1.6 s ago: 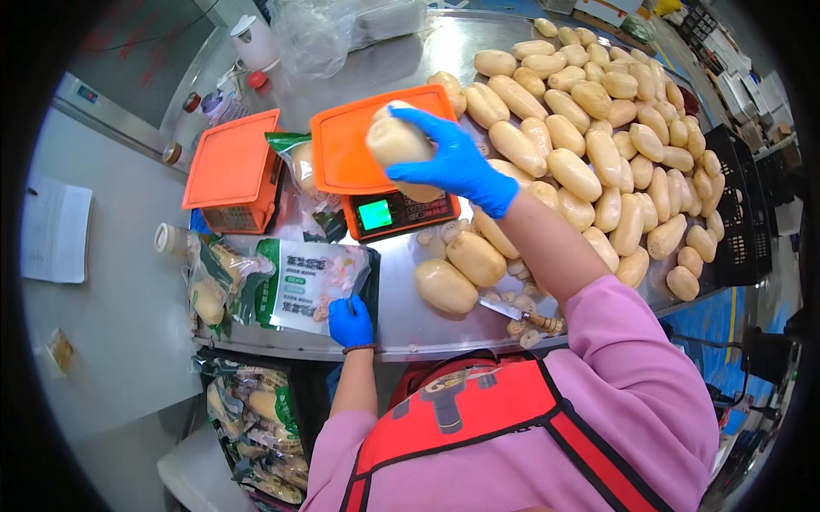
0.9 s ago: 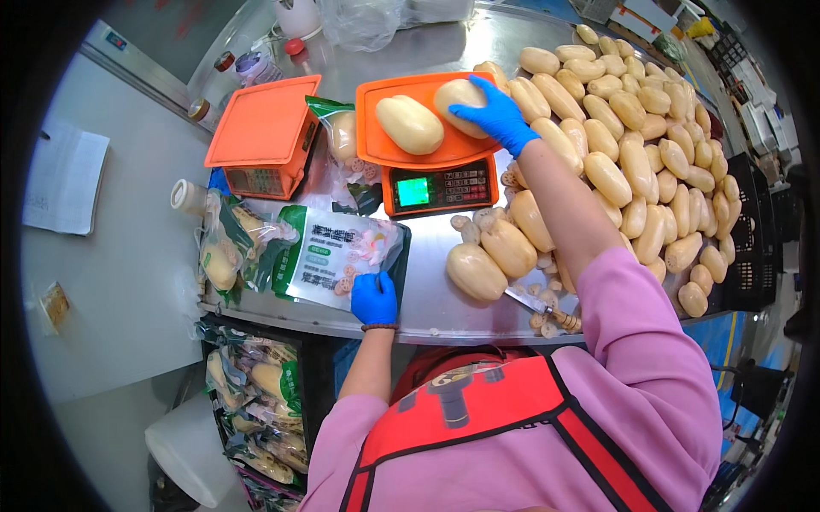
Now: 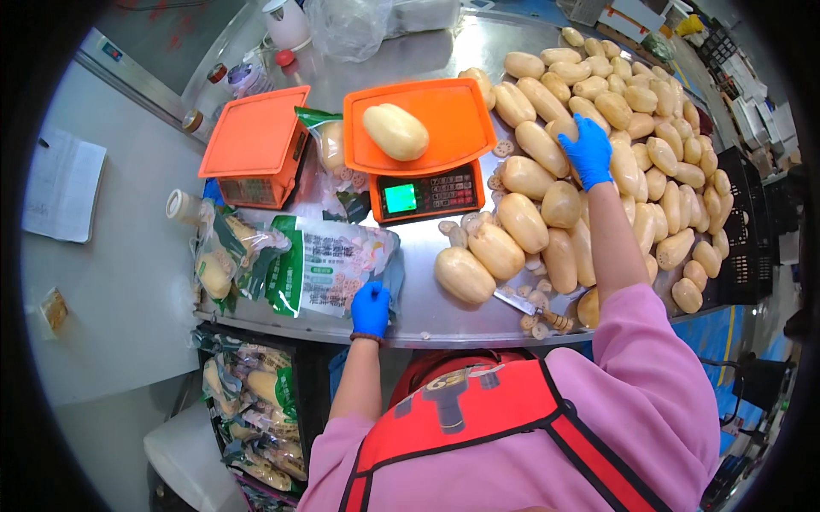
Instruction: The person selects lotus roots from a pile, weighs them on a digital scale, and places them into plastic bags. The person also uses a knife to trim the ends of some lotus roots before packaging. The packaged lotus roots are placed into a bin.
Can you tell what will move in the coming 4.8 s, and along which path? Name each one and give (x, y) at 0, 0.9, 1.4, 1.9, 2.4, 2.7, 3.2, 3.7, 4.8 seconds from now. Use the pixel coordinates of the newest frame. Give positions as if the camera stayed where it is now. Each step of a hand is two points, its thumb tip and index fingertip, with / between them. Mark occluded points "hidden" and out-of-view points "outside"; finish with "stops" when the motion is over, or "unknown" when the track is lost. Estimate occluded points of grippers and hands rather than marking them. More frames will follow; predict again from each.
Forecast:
stout brown-tinged lotus root: hidden hidden hidden hidden (722, 203) (708, 199) (713, 212) (672, 231) (622, 210)
yellowish ridged lotus root: hidden hidden hidden hidden (732, 189) (732, 189) (732, 189) (719, 194) (668, 197)
left hand: (381, 288)/(379, 288) (361, 274)/(354, 289) (353, 272)/(350, 287) (352, 263)/(347, 278) (447, 209)/(430, 193) (557, 229)/(550, 208) (657, 236)/(655, 218) (670, 227)/(658, 217) (619, 220)/(609, 184)
right hand: (560, 135)/(577, 112) (619, 184)/(644, 162) (633, 176)/(635, 172) (645, 249)/(655, 236) (713, 242)/(710, 237) (712, 205)/(703, 205) (714, 218)/(703, 215) (711, 223)/(718, 206) (703, 163)/(718, 149)

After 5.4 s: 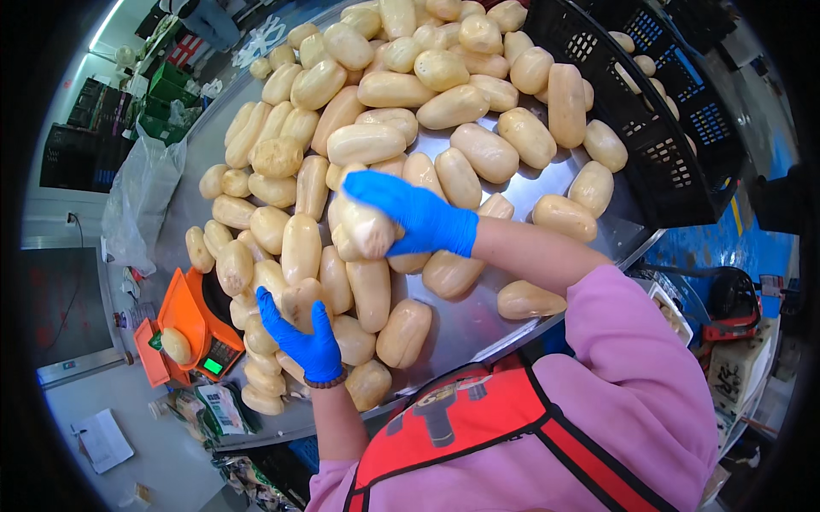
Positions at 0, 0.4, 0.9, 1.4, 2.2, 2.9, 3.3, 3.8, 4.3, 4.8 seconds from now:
long tapered lotus root: (363, 220) (323, 319) (257, 346) (253, 253) (264, 269) stops
small round lotus root: (441, 69) (441, 69) (391, 124) (364, 203) (336, 279) (320, 332) (311, 344) (241, 411) (245, 414) (221, 383)
short cream lotus root: hidden hidden hidden hidden (342, 136) (418, 120) (418, 120) hidden hidden hidden
large long lotus root: hidden hidden hidden hidden (457, 36) (475, 34) (373, 174) (307, 276) (324, 243) (324, 243)
left hand: (318, 303)/(262, 293) (286, 324)/(323, 284) (247, 361)/(257, 327) (277, 267)/(230, 243) (264, 289)/(284, 243) (291, 342)/(309, 305) (283, 357)/(301, 312) (239, 430)/(229, 389) (237, 424)/(241, 403) (246, 410)/(231, 397)
right hand: (377, 254)/(348, 197) (371, 177)/(343, 123) (401, 151)/(377, 102) (375, 229)/(332, 190) (348, 156)/(326, 106) (464, 33)/(475, 14) (447, 144)/(405, 146) (320, 285)/(326, 248) (246, 346)/(229, 324) (228, 398)/(211, 364)

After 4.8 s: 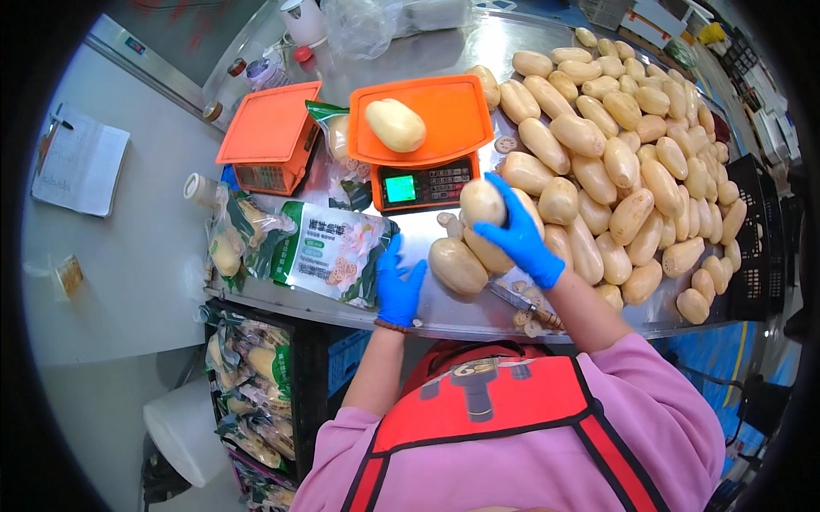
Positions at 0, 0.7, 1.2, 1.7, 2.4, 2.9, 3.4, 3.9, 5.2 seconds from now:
small round lotus root: (483, 205) (465, 119) (466, 120) (466, 120) (456, 140) (428, 225) (437, 233) (582, 290) hidden
left hand: (425, 264)/(402, 236) (364, 277)/(361, 272) (373, 269)/(364, 275) (388, 274)/(386, 278) (377, 267)/(370, 249) (431, 238)/(413, 189) (437, 245)/(423, 200) (548, 281)/(554, 260) (359, 292)/(360, 287)
right hand: (477, 227)/(492, 175) (468, 120)/(479, 86) (521, 161)/(521, 143) (432, 217)/(433, 197) (446, 162)/(470, 113) (423, 252)/(434, 191) (438, 259)/(443, 202) (584, 306)/(594, 270) (437, 167)/(441, 123)

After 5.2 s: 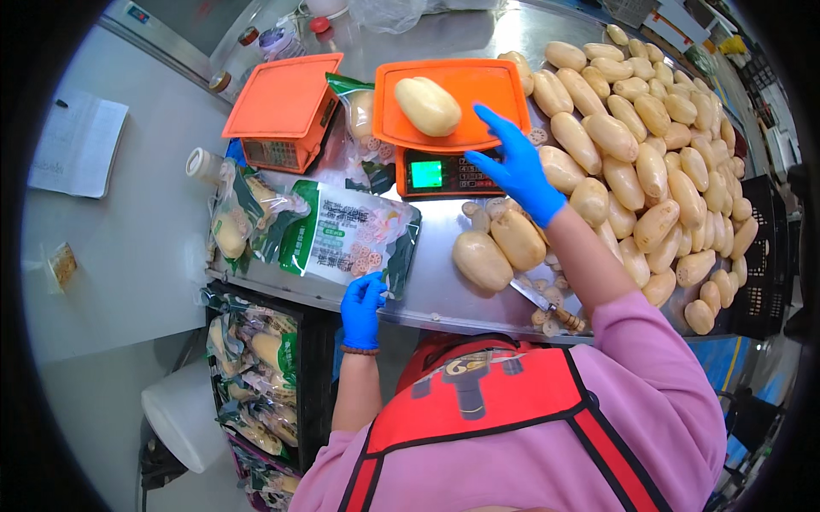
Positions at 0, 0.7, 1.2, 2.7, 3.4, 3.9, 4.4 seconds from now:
pale plump lotus root: (428, 106) (439, 234) (441, 230) (787, 290) hidden hidden hidden
left hand: (376, 282)/(377, 276) (401, 244)/(406, 212) (401, 245)/(430, 229) (518, 239)/(521, 237) (465, 231)/(469, 224) (442, 234)/(443, 228) (429, 254)/(433, 251)
right hand: (473, 156)/(481, 110) (470, 216)/(456, 215) (452, 248)/(449, 216) (791, 304)/(783, 288) (645, 290)/(674, 294) (650, 292)/(675, 283) (558, 254)/(560, 217)

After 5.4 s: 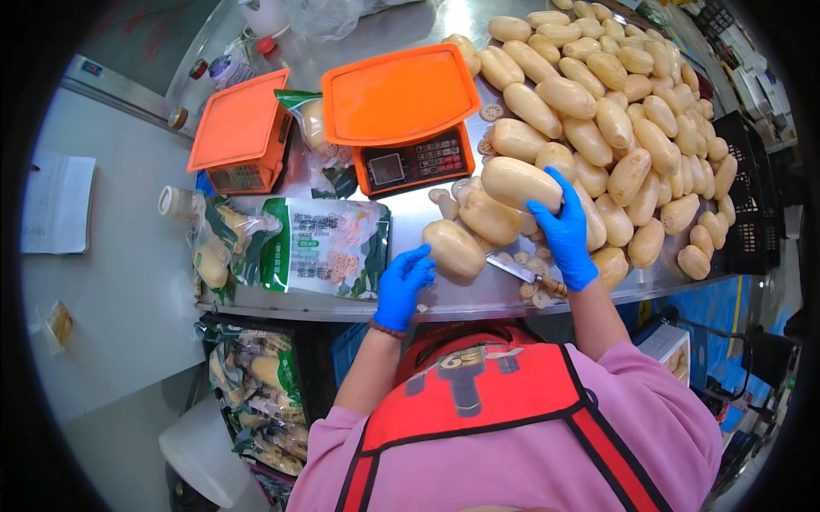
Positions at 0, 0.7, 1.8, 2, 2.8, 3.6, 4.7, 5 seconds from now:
cream barrel-shaped lotus root: (521, 184) (420, 245) (413, 278) (412, 281) (408, 271) (374, 233) (341, 241) (333, 231)
green and clear printed plastic bag: (325, 247) (325, 247) (325, 247) (325, 247) (325, 244) (321, 242) (351, 245) (350, 242)
left hand: (429, 263)/(425, 245) (384, 263)/(379, 228) (384, 261)/(377, 236) (392, 266)/(382, 237) (365, 265)/(365, 258) (381, 259)/(381, 254) (330, 273)/(334, 270) (324, 260)/(342, 248)
right hand: (533, 203)/(547, 172) (470, 241)/(463, 208) (430, 284)/(416, 276) (427, 284)/(415, 279) (417, 284)/(410, 255) (388, 266)/(389, 257) (352, 263)/(345, 256) (357, 267)/(354, 265)

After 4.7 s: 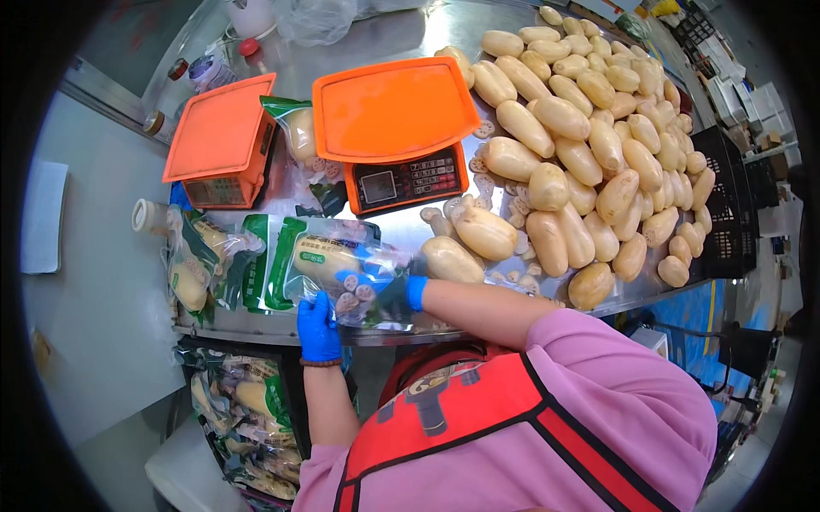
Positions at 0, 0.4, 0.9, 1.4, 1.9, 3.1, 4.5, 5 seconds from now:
thick pinkish lotus root: (561, 118) (561, 118) (557, 116) (484, 195) (468, 260) (372, 283) (335, 292) (317, 290)
green and clear printed plastic bag: (341, 266) (339, 263) (337, 266) (337, 266) (337, 266) (320, 268) (329, 279) (323, 274)
left hand: (318, 295)/(322, 292) (312, 282)/(329, 269) (306, 276)/(311, 270) (400, 285)/(332, 256) (465, 289)/(449, 246) (375, 319)/(378, 328) (389, 334)/(394, 334) (387, 336)/(387, 341)
right hand: (345, 287)/(335, 279) (349, 290)/(345, 288) (564, 129)/(569, 94) (519, 188)/(499, 181) (501, 289)/(466, 254) (383, 308)/(384, 265) (367, 305)/(355, 284) (344, 305)/(333, 289)

